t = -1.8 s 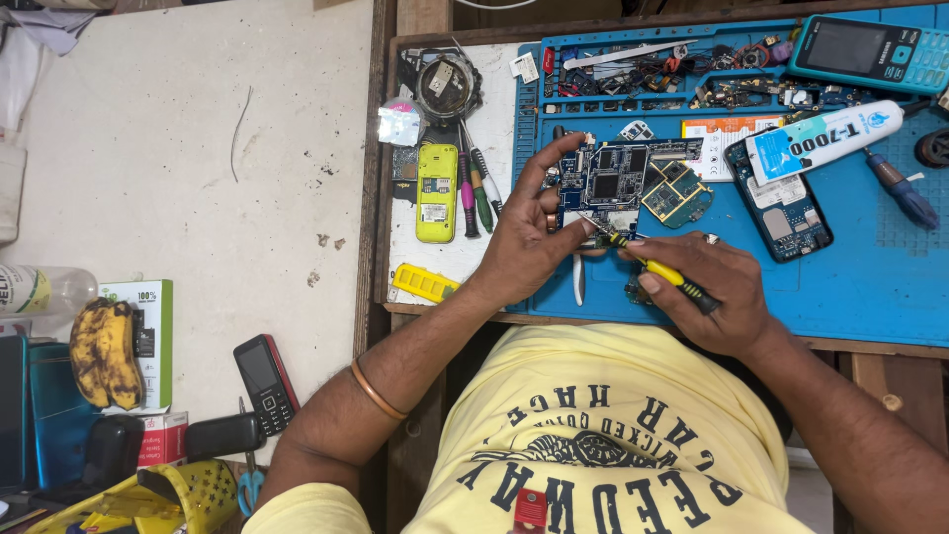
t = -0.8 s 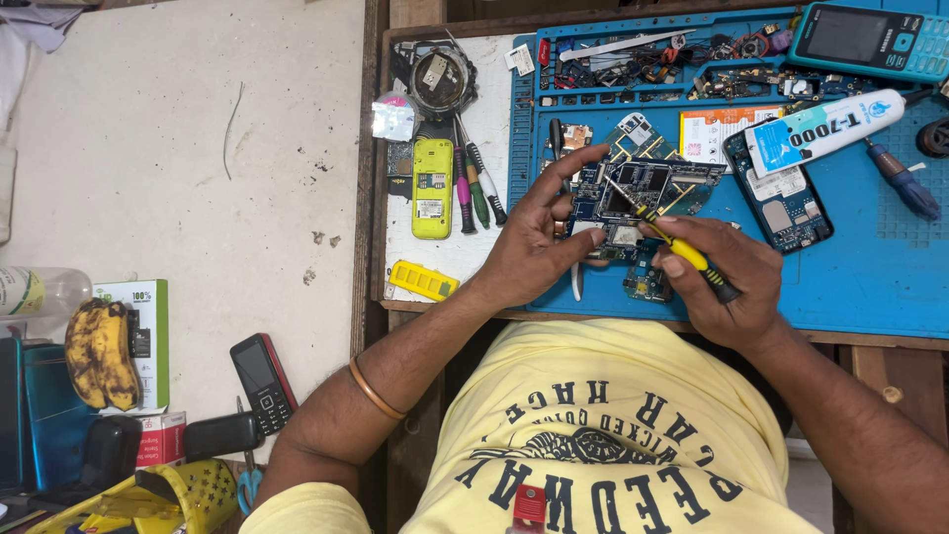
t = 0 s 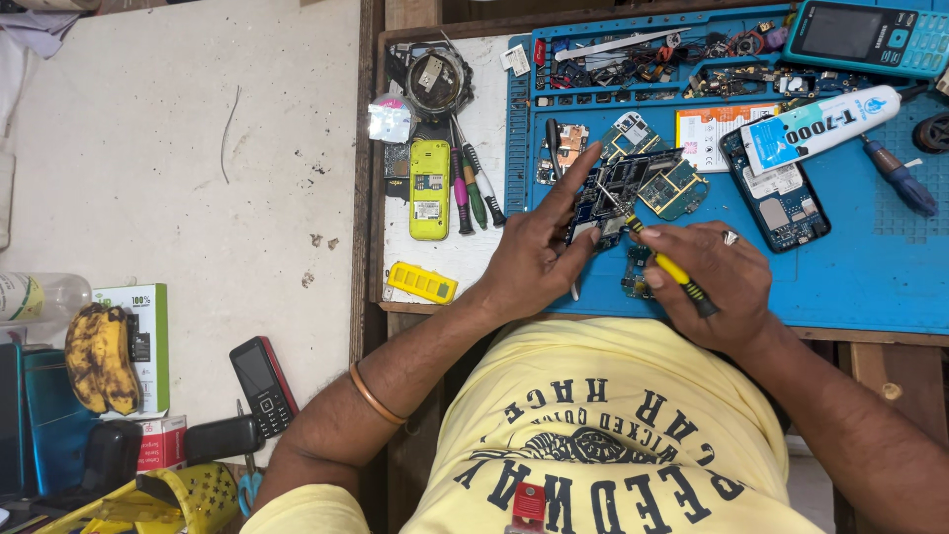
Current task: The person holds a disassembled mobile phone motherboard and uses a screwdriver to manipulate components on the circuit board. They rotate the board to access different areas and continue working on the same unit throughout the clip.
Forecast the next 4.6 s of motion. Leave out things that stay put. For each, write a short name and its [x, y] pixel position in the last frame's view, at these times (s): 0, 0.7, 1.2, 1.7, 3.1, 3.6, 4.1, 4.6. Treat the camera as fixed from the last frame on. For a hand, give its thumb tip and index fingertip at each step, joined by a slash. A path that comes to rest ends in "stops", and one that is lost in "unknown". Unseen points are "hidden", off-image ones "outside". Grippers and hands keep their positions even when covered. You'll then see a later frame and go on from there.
blue L-shaped motherboard: [607, 197] [601, 187] [598, 186] [606, 190] [561, 153] [579, 164] [570, 158] [580, 172]
yellow and black screwdriver: [661, 258] [647, 263] [656, 261] [651, 265] [640, 266] [641, 269] [649, 251] [719, 204]
left hand: [593, 235]/[589, 144] [587, 231]/[588, 153] [586, 222]/[576, 133] [591, 237]/[594, 161] [550, 177]/[517, 109] [564, 189]/[547, 127] [553, 183]/[536, 120] [562, 194]/[550, 132]
right hand: [647, 266]/[650, 233] [640, 273]/[635, 249] [646, 268]/[648, 241] [638, 274]/[640, 249] [635, 275]/[629, 252] [633, 274]/[622, 253] [648, 263]/[636, 242] [719, 219]/[719, 184]

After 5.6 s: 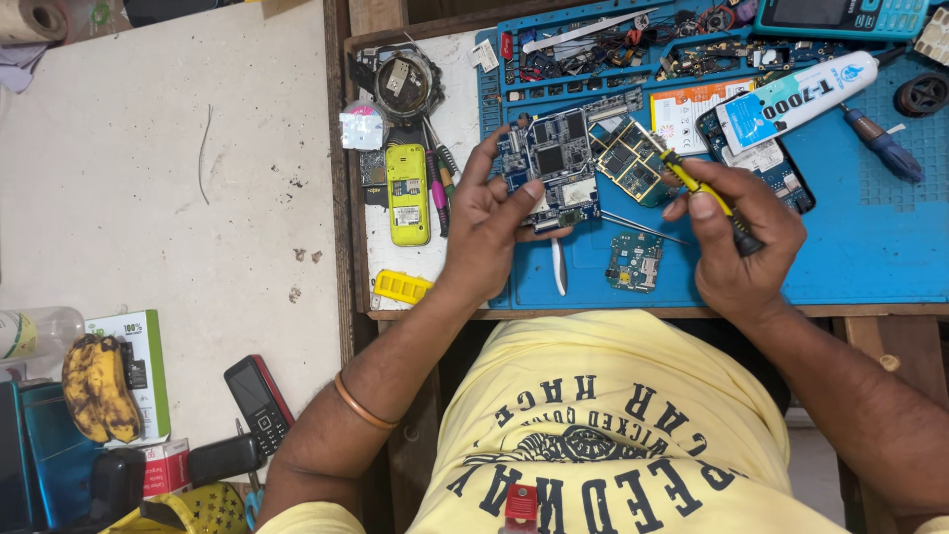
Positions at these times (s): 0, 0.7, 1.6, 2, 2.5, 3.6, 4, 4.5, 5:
blue L-shaped motherboard: [552, 162] [559, 167] [550, 162] [552, 161] [554, 162] [543, 155] [542, 156] [546, 157] [535, 153]
yellow and black screwdriver: [700, 190] [683, 197] [702, 175] [670, 209] [666, 206] [638, 224] [632, 231] [630, 241] [622, 251]
left hand: [535, 187]/[514, 128] [542, 189]/[523, 124] [537, 185]/[514, 122] [537, 183]/[515, 121] [538, 184]/[516, 123] [512, 167]/[504, 134] [513, 173]/[504, 125] [518, 176]/[509, 126] [509, 170]/[498, 125]
right hand: [698, 196]/[690, 165] [680, 203]/[672, 174] [703, 184]/[692, 161] [668, 216]/[659, 187] [659, 212]/[653, 187] [634, 230]/[628, 205] [630, 237]/[622, 213] [622, 247]/[614, 223] [622, 253]/[611, 237]

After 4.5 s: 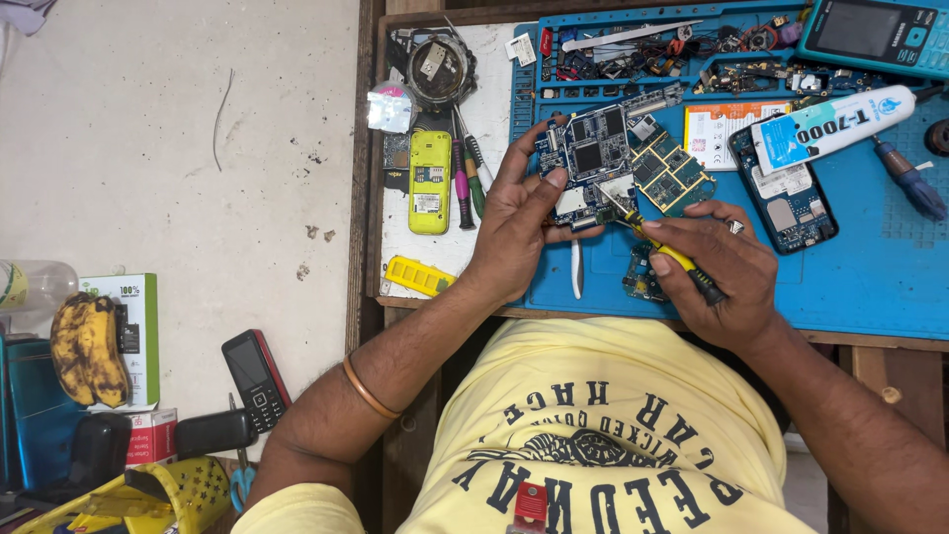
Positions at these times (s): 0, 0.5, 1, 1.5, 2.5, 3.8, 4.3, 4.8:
blue L-shaped motherboard: [587, 157] [576, 152] [566, 145] [564, 147] [563, 144] [573, 143] [566, 127] [571, 129]
left hand: [558, 174]/[551, 122] [549, 167]/[540, 120] [536, 164]/[524, 115] [536, 164]/[521, 116] [535, 165]/[519, 115] [545, 164]/[567, 166] [550, 163]/[560, 173] [561, 175]/[565, 177]

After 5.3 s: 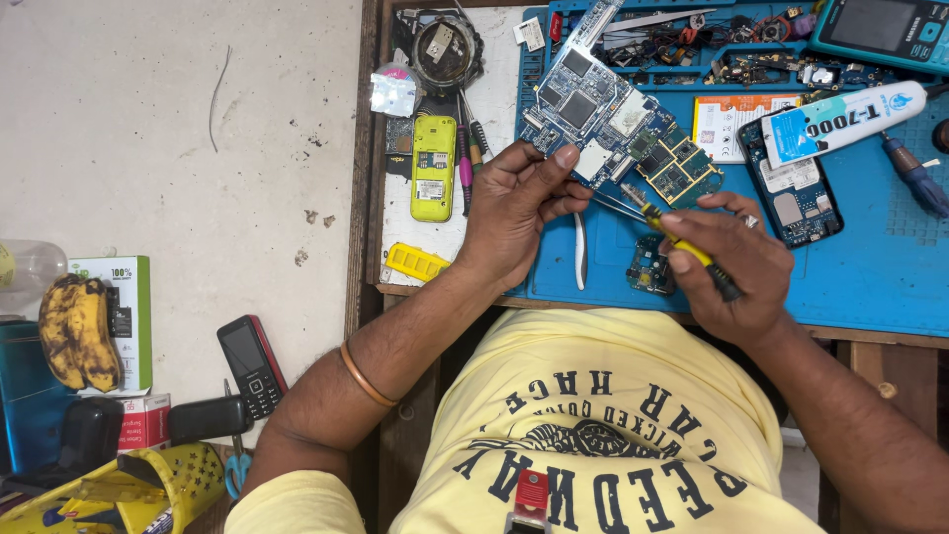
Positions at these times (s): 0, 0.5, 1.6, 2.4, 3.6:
blue L-shaped motherboard: [580, 113] [600, 125] [640, 170] [642, 177] [653, 215]
yellow and black screwdriver: [679, 242] [704, 226] [696, 234] [689, 239] [706, 235]
left hand: [564, 157]/[567, 162] [568, 163]/[576, 174] [593, 193]/[600, 191] [601, 200]/[606, 192] [610, 215]/[615, 213]
right hand: [671, 253]/[667, 229] [701, 226]/[692, 205] [669, 243]/[678, 212] [663, 246]/[680, 233] [685, 230]/[684, 226]

